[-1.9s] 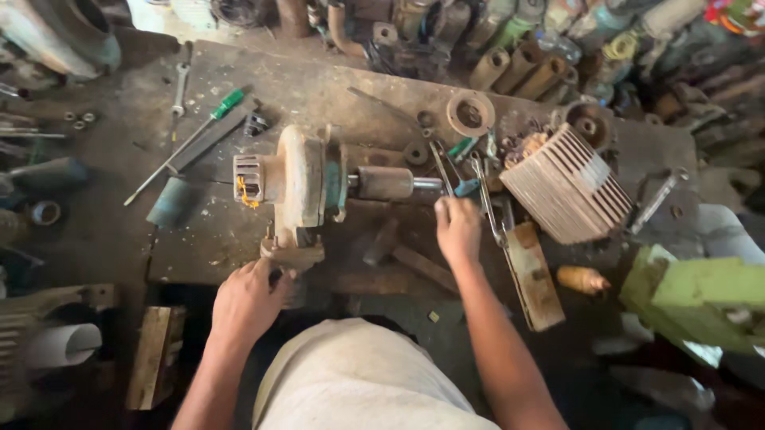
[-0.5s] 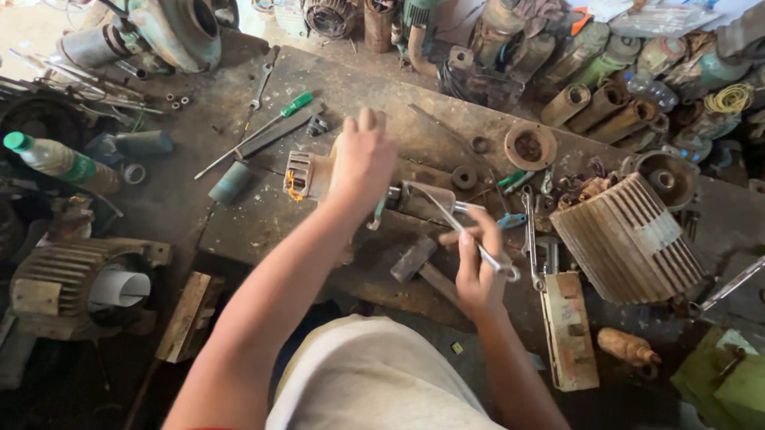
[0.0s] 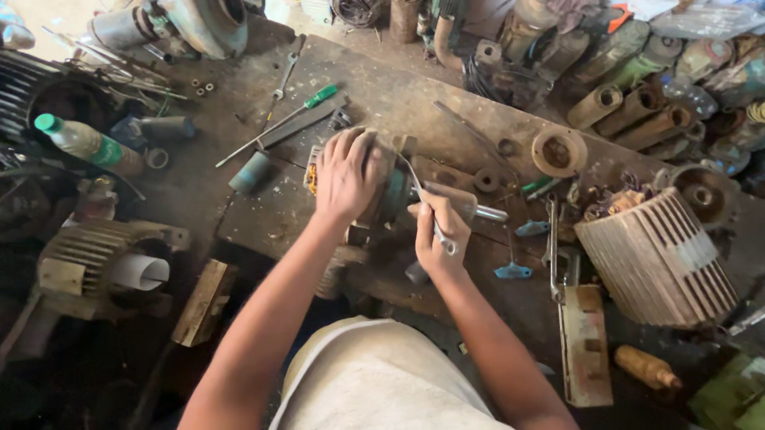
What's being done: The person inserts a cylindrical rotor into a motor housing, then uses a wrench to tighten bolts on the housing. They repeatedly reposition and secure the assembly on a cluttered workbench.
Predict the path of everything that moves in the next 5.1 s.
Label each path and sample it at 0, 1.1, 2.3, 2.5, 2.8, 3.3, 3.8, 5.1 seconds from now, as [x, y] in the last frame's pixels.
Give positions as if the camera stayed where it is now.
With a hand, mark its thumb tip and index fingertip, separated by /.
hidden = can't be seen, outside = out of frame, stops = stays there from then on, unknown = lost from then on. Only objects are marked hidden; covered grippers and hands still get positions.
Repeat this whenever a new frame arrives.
long steel combination wrench: [427, 205] [441, 125] [439, 129] [441, 108] [439, 176] [433, 191] [463, 109] [425, 186]
left hand: [376, 150]/[367, 129] [363, 224]/[343, 190] [364, 222]/[346, 185] [364, 221]/[346, 185] [363, 220]/[344, 187] [365, 221]/[342, 186] [369, 222]/[346, 189] [340, 198]/[289, 187]
right hand: [424, 202]/[422, 194] [431, 110]/[423, 132] [421, 119]/[422, 131] [429, 103]/[428, 131] [420, 161]/[420, 167] [420, 169]/[417, 176] [445, 102]/[440, 128] [419, 169]/[418, 176]

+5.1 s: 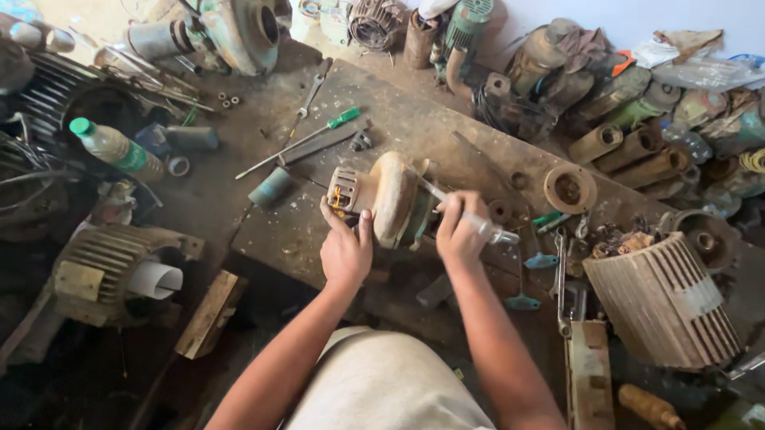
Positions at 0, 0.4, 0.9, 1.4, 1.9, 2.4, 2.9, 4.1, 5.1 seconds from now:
long steel combination wrench: [457, 208] [472, 141] [473, 195] [449, 220] [495, 143] [455, 228] [457, 233] [466, 192] [427, 314]
left hand: [367, 213]/[317, 199] [362, 223]/[319, 203] [361, 222]/[320, 200] [363, 220]/[322, 199] [361, 219]/[320, 199] [361, 224]/[319, 202] [364, 226]/[321, 203] [367, 219]/[325, 199] [378, 308]/[344, 296]
right hand: [452, 192]/[450, 197] [460, 126]/[458, 149] [472, 178]/[465, 187] [449, 204]/[451, 202] [497, 112]/[482, 146] [458, 215]/[452, 221] [456, 222]/[452, 226] [471, 162]/[467, 200] [411, 309]/[414, 287]

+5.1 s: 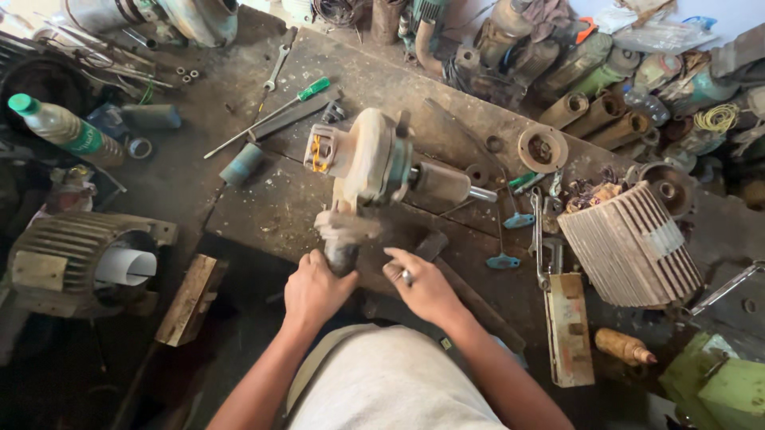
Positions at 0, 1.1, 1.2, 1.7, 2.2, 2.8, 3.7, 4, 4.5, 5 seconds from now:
rusty pump housing with rotor shaft: [375, 170] [348, 159] [344, 159] [385, 163] [392, 165] [397, 186] [381, 187] [355, 205] [312, 185] [325, 182]
long steel combination wrench: [404, 274] [357, 273] [365, 255] [483, 234] [451, 245] [382, 247] [375, 247] [401, 254] [376, 246] [365, 243]
left hand: [356, 273]/[322, 264] [343, 257]/[366, 230] [343, 259]/[369, 210] [443, 134]/[449, 64] [446, 129]/[438, 94] [450, 142]/[432, 96] [444, 149]/[426, 99] [425, 160]/[401, 114] [345, 138]/[319, 102] [345, 134]/[320, 94]
right hand: [388, 269]/[390, 249] [355, 269]/[364, 266] [360, 255]/[372, 253] [476, 222]/[470, 223] [444, 261]/[452, 240] [387, 246]/[374, 262] [354, 256]/[366, 245] [384, 279]/[392, 274] [370, 262]/[384, 228] [360, 257]/[372, 225]

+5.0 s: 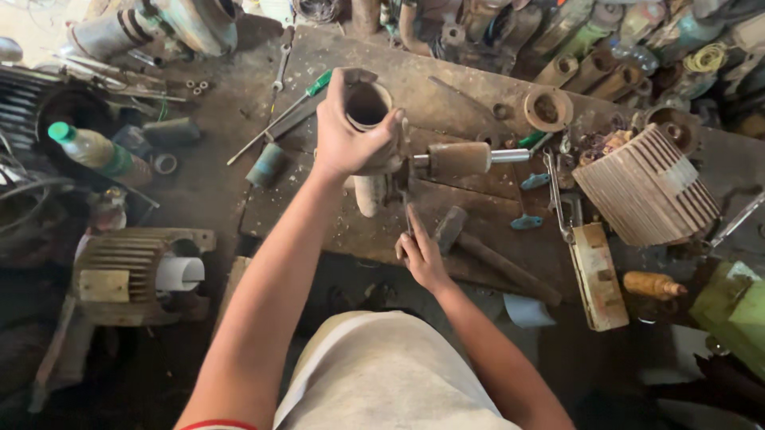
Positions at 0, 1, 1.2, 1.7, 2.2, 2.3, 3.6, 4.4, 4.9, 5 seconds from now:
rusty pump housing with rotor shaft: [385, 165] [396, 169] [391, 167] [377, 164] [382, 163] [383, 170] [390, 172] [399, 173] [408, 175] [407, 176]
long steel combination wrench: [409, 225] [411, 217] [412, 219] [417, 220] [445, 207] [445, 220] [435, 226] [439, 225] [426, 219] [421, 222]
left hand: [400, 116]/[371, 83] [414, 113]/[376, 88] [412, 113]/[372, 86] [414, 120]/[379, 81] [418, 126]/[383, 91] [416, 121]/[380, 88] [423, 124]/[386, 90] [429, 127]/[393, 92] stops
right hand: [406, 239]/[412, 206] [401, 234]/[412, 199] [402, 238]/[414, 205] [403, 246]/[418, 227] [443, 235]/[441, 212] [444, 238]/[444, 201] [420, 246]/[435, 228] [439, 236]/[440, 204] [417, 230]/[426, 202] [413, 229]/[424, 201]

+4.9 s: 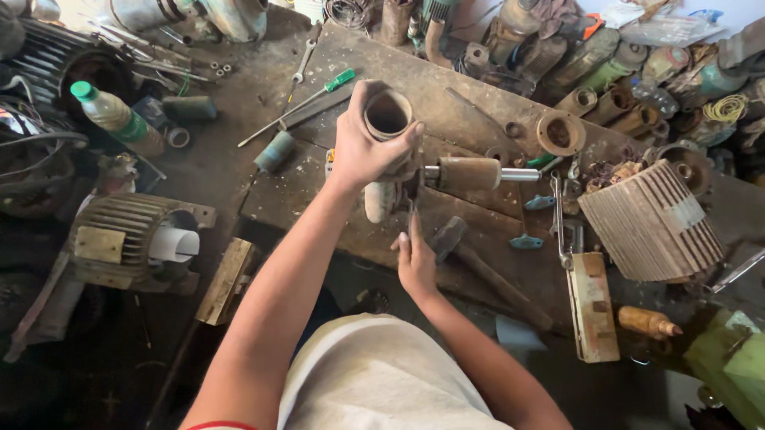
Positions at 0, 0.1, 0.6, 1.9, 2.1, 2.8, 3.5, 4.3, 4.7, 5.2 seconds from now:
rusty pump housing with rotor shaft: [394, 173] [393, 174] [385, 176] [382, 145] [384, 157] stops
long steel combination wrench: [412, 225] [408, 227] [411, 228] [452, 245] [447, 247] [483, 220] stops
wooden-handled sledge hammer: [475, 263] [475, 263] [475, 263] [475, 263] [475, 263] [465, 254] [273, 354] [372, 273] [389, 254] [409, 289]
left hand: [422, 127]/[389, 96] [421, 126]/[389, 93] [422, 130]/[388, 92] [425, 151]/[400, 96] [425, 147]/[396, 99] [409, 121]/[390, 75] [420, 128]/[420, 99] [427, 120]/[439, 83] [423, 132]/[436, 93] [417, 123]/[424, 92]
right hand: [403, 234]/[415, 207] [399, 234]/[413, 207] [401, 235]/[417, 209] [434, 269]/[444, 260] [436, 253]/[435, 252] [462, 271]/[479, 252] [319, 324]/[303, 295] [362, 291]/[375, 270] [379, 263]/[392, 248] [412, 298]/[421, 276]

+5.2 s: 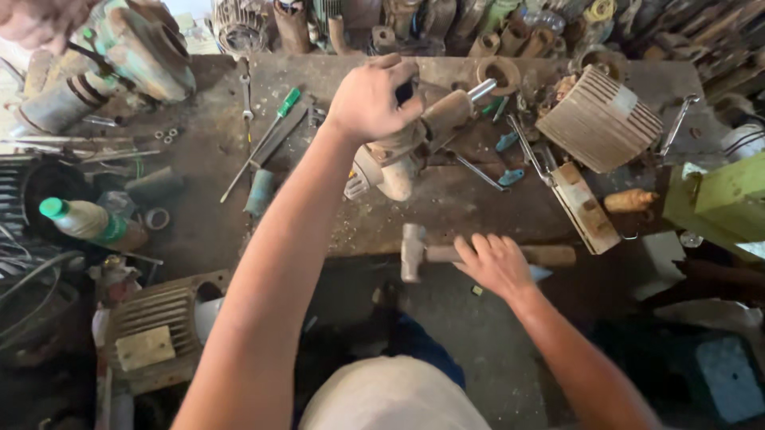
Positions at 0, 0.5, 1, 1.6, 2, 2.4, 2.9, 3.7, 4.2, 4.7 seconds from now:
rusty pump housing with rotor shaft: [398, 146] [399, 129] [413, 118] [412, 123] [393, 124] [389, 132] [388, 124] [388, 125] [391, 128] [382, 127]
long steel combination wrench: [477, 171] [477, 171] [489, 151] [436, 181] [421, 192] [449, 184] [423, 189] [383, 246] [433, 188] [437, 183]
wooden-handled sledge hammer: [449, 253] [489, 208] [492, 201] stops
left hand: [419, 95]/[413, 65] [403, 88]/[389, 72] [414, 66]/[389, 56] [412, 66]/[388, 57] [402, 65]/[383, 59] [415, 61]/[398, 51] [399, 71]/[386, 62] [410, 56]/[399, 52] [412, 52]/[399, 55] [408, 49]/[397, 50]
right hand: [460, 259]/[461, 235] [490, 213]/[501, 197] [491, 165]/[495, 158] [441, 200]/[435, 172] [421, 217]/[419, 186] [450, 189]/[436, 178] [423, 209]/[422, 183] [416, 254]/[395, 239] [432, 207]/[434, 178] [433, 208]/[436, 189]

